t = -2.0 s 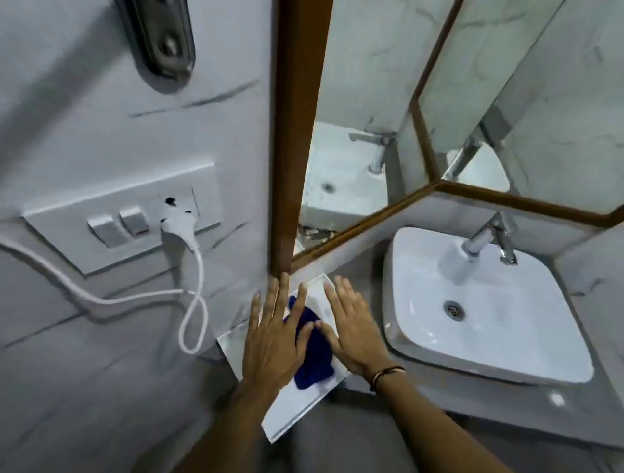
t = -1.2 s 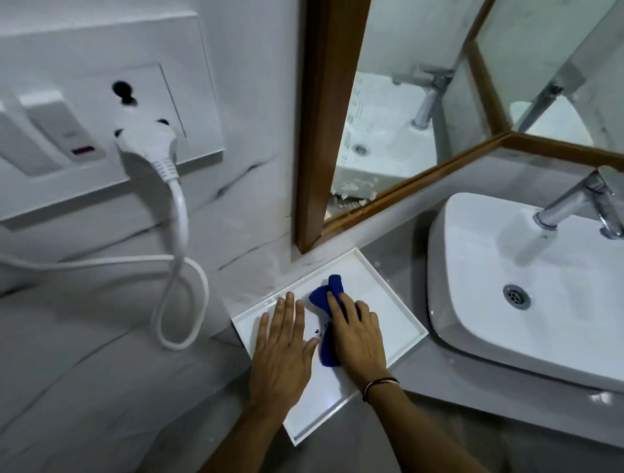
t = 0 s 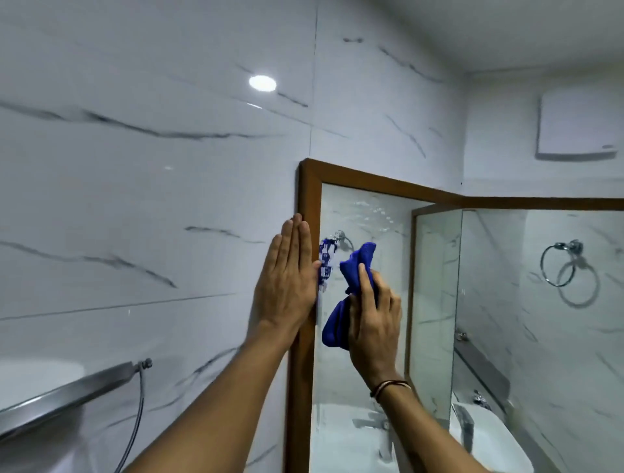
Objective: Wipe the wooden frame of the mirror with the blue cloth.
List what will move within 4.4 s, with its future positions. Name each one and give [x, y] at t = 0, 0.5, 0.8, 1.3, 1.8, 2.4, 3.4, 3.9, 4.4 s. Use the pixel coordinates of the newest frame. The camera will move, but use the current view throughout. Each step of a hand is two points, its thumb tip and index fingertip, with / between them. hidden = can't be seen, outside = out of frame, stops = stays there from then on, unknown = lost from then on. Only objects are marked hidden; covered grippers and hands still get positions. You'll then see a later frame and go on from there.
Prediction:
blue cloth: [351, 293] [385, 214] [374, 213] [358, 213] [365, 216] [333, 239] [328, 249] [324, 296] [323, 321]
left hand: [316, 259]/[295, 223] [320, 182]/[307, 141] [320, 181]/[309, 142] [332, 172]/[334, 144] [331, 166]/[341, 142] [332, 166]/[341, 138] [333, 168]/[339, 141] [336, 170]/[341, 141] [327, 230]/[326, 191]
right hand: [360, 297]/[369, 271] [397, 209]/[410, 204] [379, 203]/[389, 198] [363, 204]/[378, 197] [363, 209]/[371, 201] [327, 252]/[333, 220] [320, 253]/[332, 221] [312, 305]/[323, 270] [312, 325]/[322, 291]

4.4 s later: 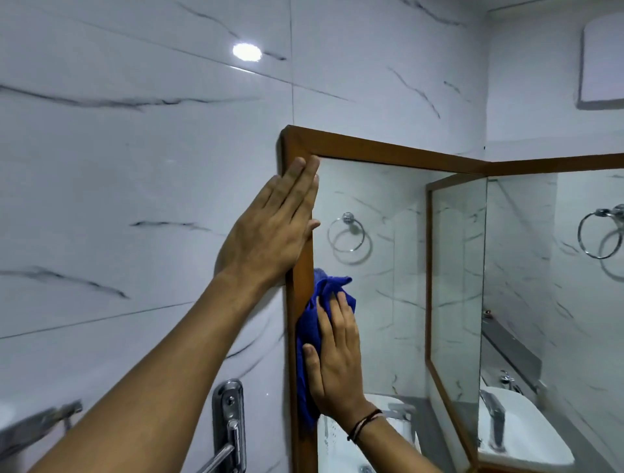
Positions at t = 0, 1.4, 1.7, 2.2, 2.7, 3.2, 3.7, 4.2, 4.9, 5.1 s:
blue cloth: [318, 332] [317, 324] [322, 435] [321, 405] [321, 414] outside outside outside outside outside
left hand: [318, 215]/[314, 167] [318, 234]/[309, 187] [322, 329]/[311, 285] [319, 325]/[306, 283] [318, 326]/[305, 285] [322, 364]/[304, 327] outside/[302, 436] outside/[304, 438] [308, 446]/[291, 412] [311, 456]/[291, 420]
right hand: [309, 331]/[320, 289] [309, 332]/[322, 293] [308, 436]/[323, 391] [310, 419]/[324, 375] [310, 438]/[322, 392] outside/[322, 451] outside outside outside outside

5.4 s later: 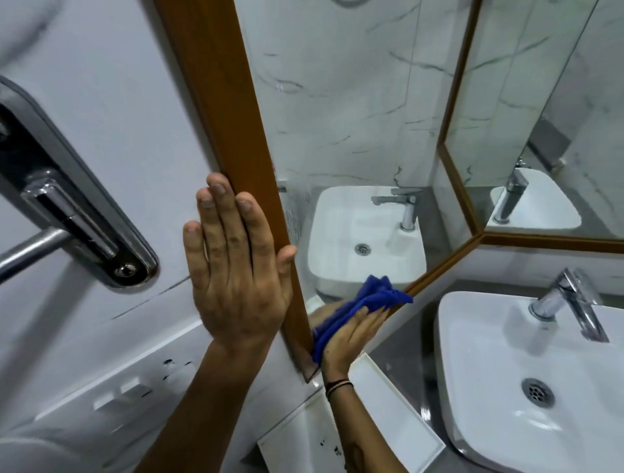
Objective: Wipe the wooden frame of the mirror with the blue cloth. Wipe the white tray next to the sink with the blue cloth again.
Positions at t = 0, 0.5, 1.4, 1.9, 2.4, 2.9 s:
blue cloth: [355, 312] [355, 309] [311, 254] [315, 264] [318, 285] [323, 369]
left hand: [284, 245]/[229, 196] [289, 250]/[236, 204] [257, 167]/[199, 77] [240, 107]/outside [260, 166]/[200, 83] [305, 368]/[281, 324]
right hand: [365, 309]/[387, 301] [375, 300]/[397, 292] [297, 297]/[296, 246] [293, 287]/[292, 241] [301, 315]/[304, 284] [321, 388]/[328, 355]

